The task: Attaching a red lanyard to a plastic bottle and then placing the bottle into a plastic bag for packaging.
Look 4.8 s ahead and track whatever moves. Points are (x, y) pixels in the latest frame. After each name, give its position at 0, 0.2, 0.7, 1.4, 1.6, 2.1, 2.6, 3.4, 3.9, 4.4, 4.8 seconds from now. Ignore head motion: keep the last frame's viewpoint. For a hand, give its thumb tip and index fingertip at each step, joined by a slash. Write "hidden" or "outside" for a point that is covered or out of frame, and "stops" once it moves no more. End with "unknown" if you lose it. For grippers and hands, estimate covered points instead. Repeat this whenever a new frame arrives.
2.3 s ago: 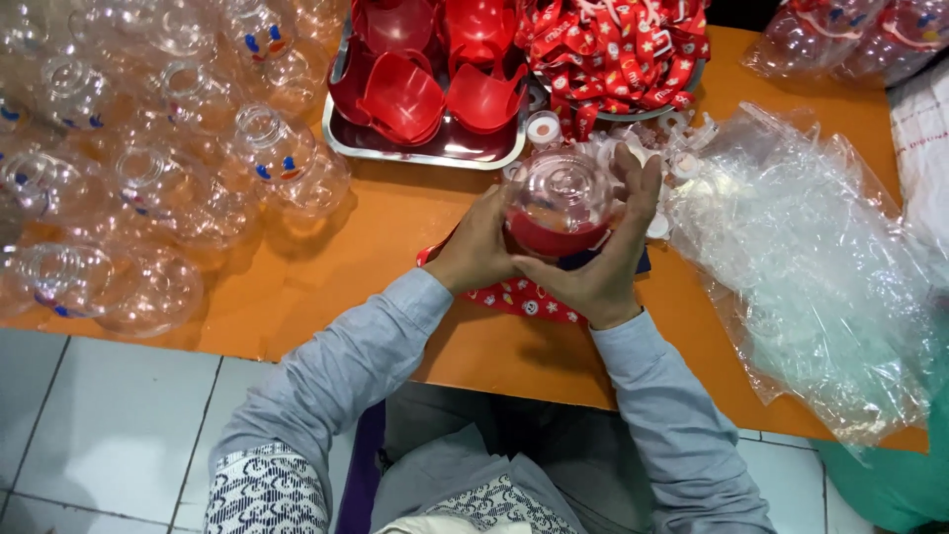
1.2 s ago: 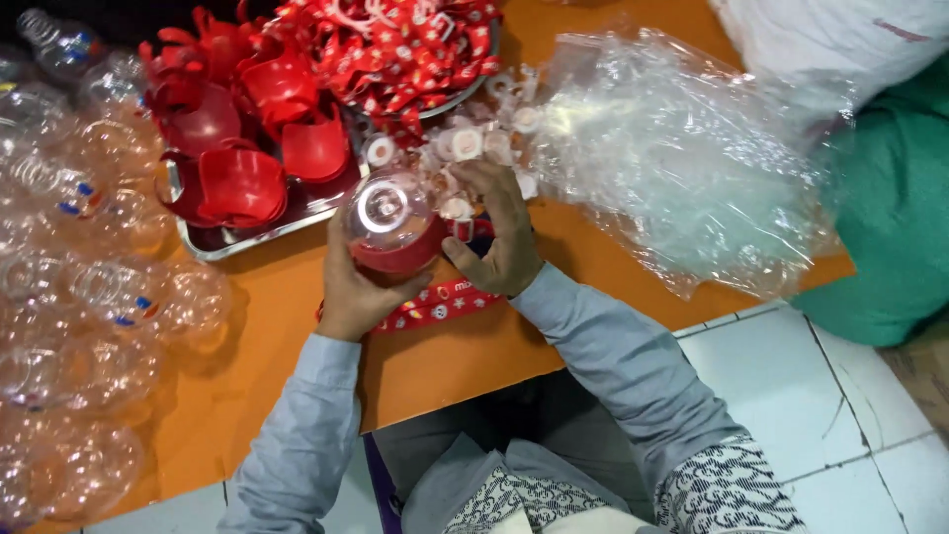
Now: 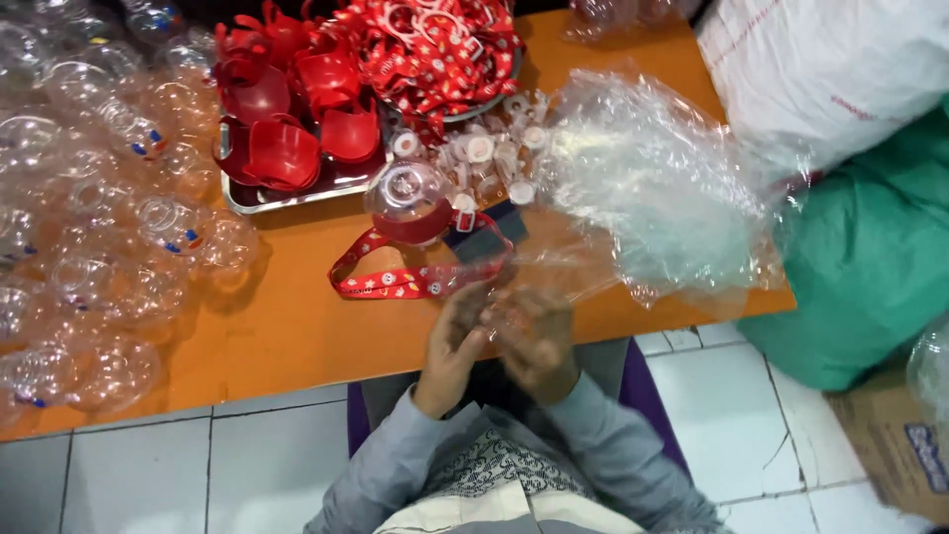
clear plastic bag: (541, 274) (522, 267) (514, 258) (515, 271) (504, 298) (509, 305) (526, 268) (498, 279) (532, 258) (525, 283) (527, 291)
left hand: (480, 323)/(477, 285) (476, 290)/(485, 268) (478, 313)/(471, 285) (466, 326)/(470, 293) (468, 311)/(483, 286) (438, 270)/(447, 254) (466, 293)/(469, 282) (431, 283)/(453, 286) (400, 278)/(409, 283) (417, 297)/(436, 267) (417, 346)/(443, 278)
right hand: (492, 328)/(496, 322) (558, 338)/(596, 291) (597, 247)/(591, 249) (587, 248)/(632, 212) (517, 305)/(525, 263) (567, 239)/(554, 255) (616, 211)/(634, 187) (548, 210)/(551, 199) (647, 148)/(651, 161) (619, 261)/(620, 266) (623, 276)/(638, 192)

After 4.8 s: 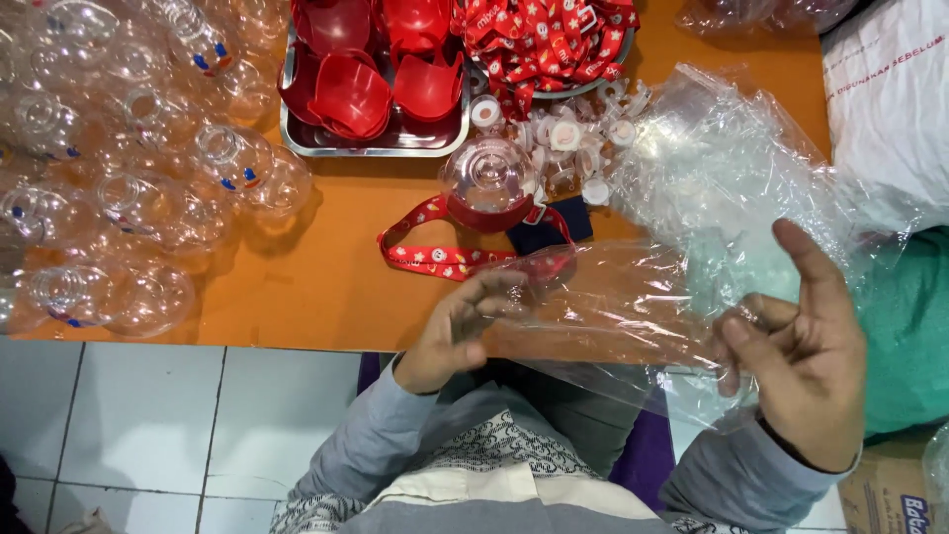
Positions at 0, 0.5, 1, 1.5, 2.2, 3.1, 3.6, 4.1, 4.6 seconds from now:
clear plastic bag: (615, 319) (643, 322) (622, 259) (598, 222) (514, 134) (439, 73) (456, 66) (455, 84) (458, 94)
left hand: (488, 356)/(518, 279) (502, 304)/(527, 280) (479, 243)/(501, 193) (470, 195)/(481, 196) (452, 144)/(455, 152) (450, 145)/(453, 141) (458, 133)/(461, 128) (419, 169)/(446, 133) (512, 236)/(464, 134)
right hand: (727, 326)/(770, 238) (877, 308)/(827, 248) (610, 259)/(525, 214) (563, 191)/(543, 165) (530, 187)/(538, 171) (536, 196)/(550, 135) (468, 217)/(520, 147) (503, 226)/(521, 140) (541, 178)/(510, 132)

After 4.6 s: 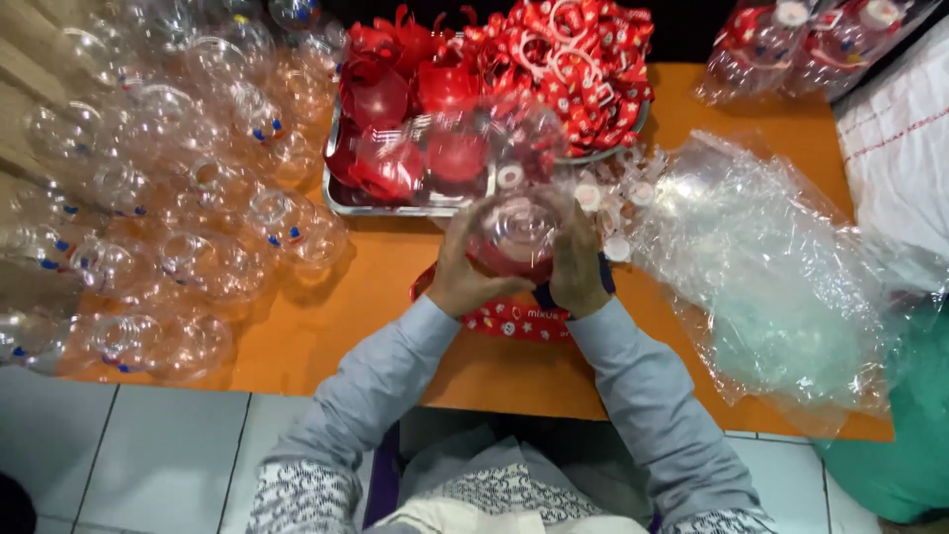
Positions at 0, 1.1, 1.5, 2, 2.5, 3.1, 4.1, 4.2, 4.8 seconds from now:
clear plastic bag: (482, 160) (494, 183) (515, 189) (515, 155) (554, 145) (541, 158) (497, 158) (501, 158) (499, 176)
left hand: (530, 288)/(487, 194) (524, 289)/(489, 194) (527, 294)/(493, 181) (524, 294)/(505, 183) (525, 274)/(499, 192) (481, 230)/(503, 222) (471, 207)/(476, 205) (472, 207)/(477, 207) (480, 206)/(490, 204)
right hand: (558, 237)/(529, 193) (548, 259)/(562, 204) (542, 241)/(560, 202) (539, 250)/(562, 197) (572, 236)/(560, 188) (567, 243)/(548, 194) (554, 250)/(537, 190) (557, 250)/(538, 190) (559, 244)/(531, 191)

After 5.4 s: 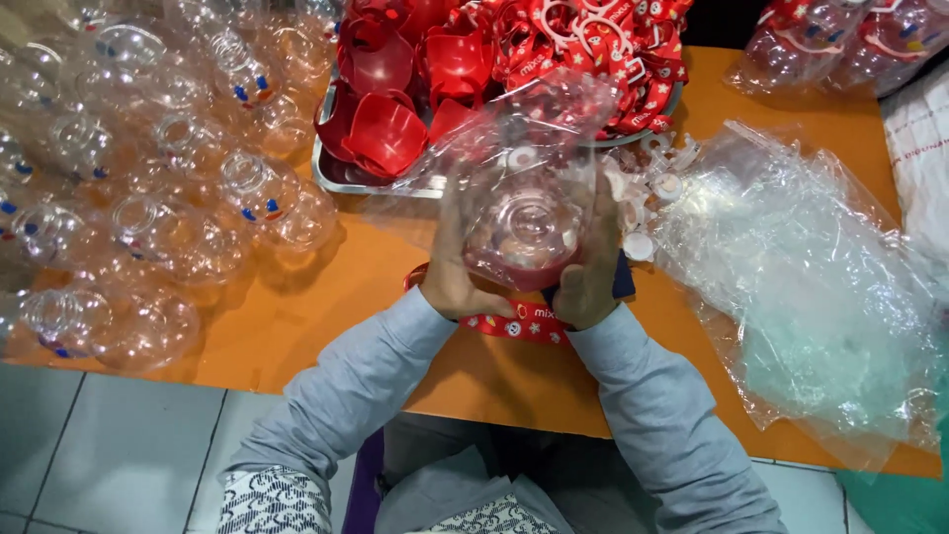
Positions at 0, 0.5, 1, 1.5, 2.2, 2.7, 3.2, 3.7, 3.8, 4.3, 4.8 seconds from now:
clear bottle with red holder and lanyard: (529, 236) (536, 231) (531, 221) (528, 219) (531, 221) (521, 219) stops
clear plastic bag: (512, 163) (503, 164) (514, 149) (506, 146) (497, 154) (509, 150) (506, 148) (503, 146) (510, 146) stops
left hand: (511, 296)/(468, 165) (538, 306)/(513, 179) (539, 292)/(516, 170) (538, 296)/(512, 170) (547, 291)/(520, 175) (529, 282)/(507, 175) (525, 272)/(495, 170) (533, 275)/(508, 178) (522, 281)/(508, 187) (477, 256)/(474, 231) (476, 260)/(476, 249)
right hand: (575, 272)/(593, 167) (582, 257)/(566, 178) (578, 258)/(566, 180) (562, 259)/(550, 182) (578, 254)/(569, 181) (573, 254)/(566, 181) (573, 253)/(567, 182) (568, 212)/(557, 203) (568, 211)/(560, 205) (563, 210)/(562, 219) (566, 216)/(561, 223)

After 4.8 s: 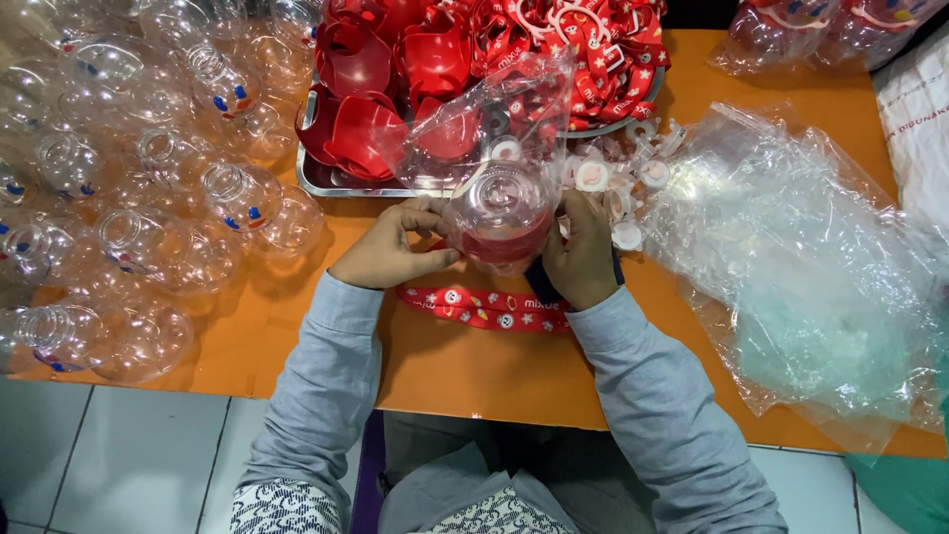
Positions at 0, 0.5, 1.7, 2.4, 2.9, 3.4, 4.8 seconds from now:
clear bottle with red holder and lanyard: (504, 214) (504, 214) (504, 214) (504, 214) (504, 214) (492, 213) (486, 226)
clear plastic bag: (492, 145) (491, 148) (493, 192) (497, 193) (491, 198) (491, 204) (490, 214)
left hand: (460, 260)/(460, 248) (462, 254)/(457, 251) (456, 244)/(457, 249) (456, 243)/(449, 237) (463, 234)/(465, 223) (453, 239)/(453, 233) (492, 293)/(427, 142)
right hand: (551, 210)/(547, 218) (552, 213)/(550, 219) (546, 236)/(550, 239) (538, 228)/(547, 235) (539, 227)/(550, 236) (533, 227)/(548, 227) (564, 205)/(567, 159)

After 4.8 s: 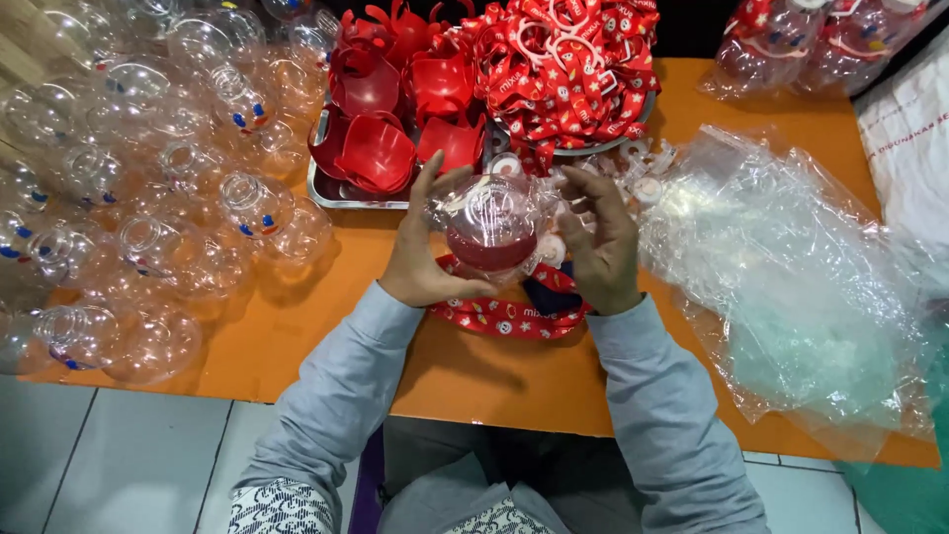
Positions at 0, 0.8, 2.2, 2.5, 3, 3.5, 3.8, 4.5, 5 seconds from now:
clear bottle with red holder and lanyard: (491, 225) (480, 214) (489, 221) (485, 218) (479, 210) (458, 218) (457, 225) (481, 256) (487, 262)
clear plastic bag: (494, 220) (484, 212) (496, 216) (490, 216) (481, 210) (460, 218) (457, 225) (490, 237) (488, 239)
left hand: (495, 294)/(436, 152) (498, 262)/(434, 149) (510, 278)/(456, 162) (510, 275)/(462, 169) (497, 255)/(475, 205) (469, 222)/(434, 169) (502, 316)/(407, 178) (436, 232)/(436, 274) (446, 238)/(420, 215)
right hand: (563, 212)/(566, 170) (586, 187)/(579, 188) (571, 206)/(574, 179) (530, 224)/(536, 208) (505, 260)/(523, 200) (470, 306)/(503, 185) (493, 288)/(502, 218) (542, 226)/(537, 225) (536, 222)/(535, 183)

